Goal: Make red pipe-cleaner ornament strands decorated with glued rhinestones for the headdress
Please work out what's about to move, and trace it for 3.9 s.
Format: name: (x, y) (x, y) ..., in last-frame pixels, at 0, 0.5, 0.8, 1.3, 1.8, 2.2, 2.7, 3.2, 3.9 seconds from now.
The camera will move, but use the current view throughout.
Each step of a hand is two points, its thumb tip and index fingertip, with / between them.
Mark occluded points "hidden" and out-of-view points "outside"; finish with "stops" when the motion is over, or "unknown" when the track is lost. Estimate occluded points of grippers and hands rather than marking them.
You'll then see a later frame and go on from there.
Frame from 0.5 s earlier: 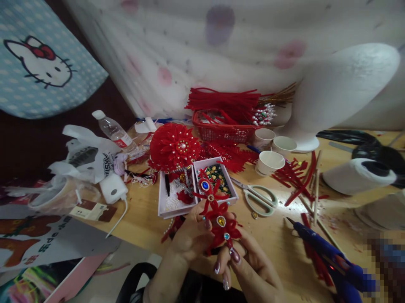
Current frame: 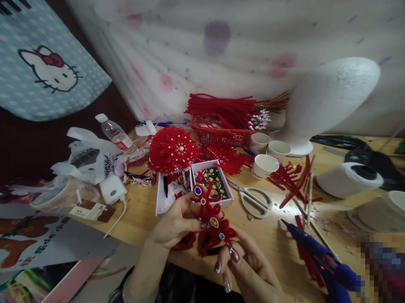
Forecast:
red pipe-cleaner ornament strand with rhinestones: (211, 216) (215, 215) (221, 214) (260, 200) (248, 200) (240, 205) (246, 207) (255, 199) (257, 208)
left hand: (211, 227)/(211, 199) (206, 222)/(207, 182) (201, 216)/(205, 180) (126, 184)/(119, 178) (194, 216)/(205, 214) (227, 207)/(229, 201) (230, 206)/(232, 208) (151, 197)/(154, 184) (220, 232)/(212, 241)
right hand: (235, 251)/(223, 225) (239, 252)/(227, 224) (244, 253)/(233, 224) (260, 236)/(254, 240) (245, 235)/(238, 236) (239, 240)/(227, 234) (246, 241)/(232, 235) (251, 228)/(243, 227) (259, 243)/(248, 239)

